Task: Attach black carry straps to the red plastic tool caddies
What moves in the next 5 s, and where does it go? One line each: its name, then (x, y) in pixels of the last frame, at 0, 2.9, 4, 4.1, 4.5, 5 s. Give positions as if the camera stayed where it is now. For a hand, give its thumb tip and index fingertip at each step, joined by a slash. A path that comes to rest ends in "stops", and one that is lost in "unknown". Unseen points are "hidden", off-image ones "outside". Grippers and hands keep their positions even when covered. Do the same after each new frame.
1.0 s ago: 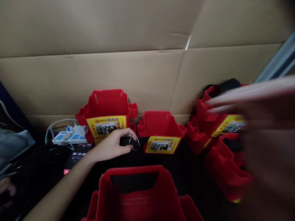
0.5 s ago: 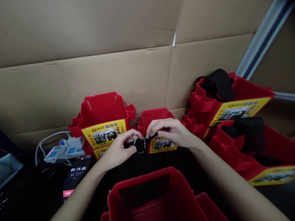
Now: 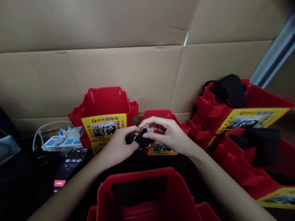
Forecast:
black carry strap with rings: (142, 139) (144, 138) (143, 139) (142, 145) (146, 135) (129, 142)
left hand: (136, 142)/(145, 136) (124, 120)/(124, 123) (138, 143)/(140, 140) (137, 144)/(139, 141) (136, 133)/(135, 134) (116, 149)/(122, 137)
right hand: (145, 134)/(142, 127) (146, 136)/(145, 132) (139, 141)/(139, 135) (137, 141)/(138, 136) (151, 134)/(155, 134) (142, 140)/(140, 139)

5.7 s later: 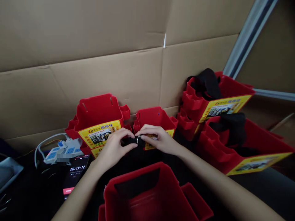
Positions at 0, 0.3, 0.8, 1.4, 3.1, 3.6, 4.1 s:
black carry strap with rings: (135, 142) (137, 145) (135, 146) (138, 147) (117, 124) (153, 193) (142, 175)
left hand: (136, 144)/(135, 139) (137, 145)/(135, 145) (133, 144)/(133, 145) (136, 147)/(135, 148) (90, 119)/(93, 123) (134, 219)/(150, 205) (134, 150)/(138, 155)
right hand: (142, 137)/(135, 136) (141, 140)/(134, 138) (143, 142)/(144, 141) (143, 143)/(142, 142) (152, 135)/(149, 129) (155, 139)/(148, 134) (147, 165)/(139, 152)

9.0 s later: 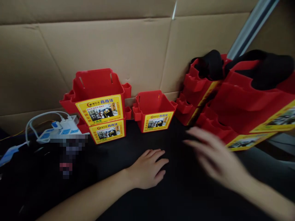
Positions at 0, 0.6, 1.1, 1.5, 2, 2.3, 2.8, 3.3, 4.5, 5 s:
red plastic tool caddy: (154, 112) (154, 112) (160, 119) (157, 139) (152, 136) (149, 141) (158, 139) (150, 154) (148, 150) (149, 148)
black carry strap with rings: hidden hidden hidden hidden hidden hidden (112, 136) (129, 110) (137, 120) (130, 125)
left hand: (164, 172)/(168, 161) (122, 152)/(126, 156) (122, 153)/(126, 157) (105, 150)/(109, 144) unknown

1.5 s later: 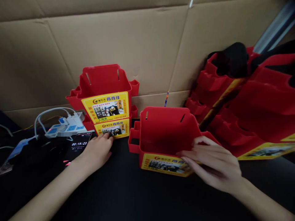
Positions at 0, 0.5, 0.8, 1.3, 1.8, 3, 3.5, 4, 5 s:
red plastic tool caddy: (167, 141) (161, 138) (158, 143) (168, 142) (160, 159) (157, 154) (158, 152) (164, 124) (159, 153)
black carry strap with rings: hidden hidden hidden (118, 136) (137, 109) (145, 120) (138, 125) (142, 128) (131, 110)
right hand: (184, 155)/(179, 154) (179, 152)/(180, 156) (178, 153)/(186, 163) (174, 155)/(163, 149) (155, 123)/(151, 120) (151, 118)/(149, 120) (155, 121)/(152, 122) (159, 127)/(149, 126) (165, 120)/(164, 124)

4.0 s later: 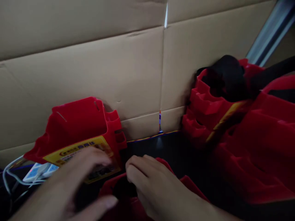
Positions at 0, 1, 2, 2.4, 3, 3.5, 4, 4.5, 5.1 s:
red plastic tool caddy: (147, 184) outside outside outside outside outside outside outside outside
black carry strap with rings: (121, 189) (107, 161) (127, 162) (128, 163) (128, 162) (128, 161) (127, 162) (125, 165) (127, 165)
left hand: (113, 198)/(117, 175) (105, 161)/(102, 164) (135, 175)/(141, 170) (133, 176)/(144, 174) unknown
right hand: (144, 182)/(130, 185) (150, 175)/(152, 173) (136, 178)/(136, 176) (143, 172)/(142, 167) (141, 172)/(150, 168) (146, 169)/(149, 171) (146, 172)/(143, 174) (144, 174)/(144, 174) (145, 173)/(146, 172)

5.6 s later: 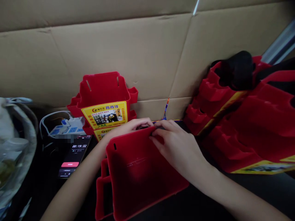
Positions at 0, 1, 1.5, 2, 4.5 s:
red plastic tool caddy: (143, 172) (188, 177) (168, 158) (164, 158) (147, 177)
black carry strap with rings: (144, 126) (130, 136) (93, 69) (105, 109) (130, 139)
right hand: (155, 134)/(155, 137) (178, 131)/(185, 137) (175, 126)/(177, 128) (174, 134)/(175, 137) (155, 147)/(151, 146)

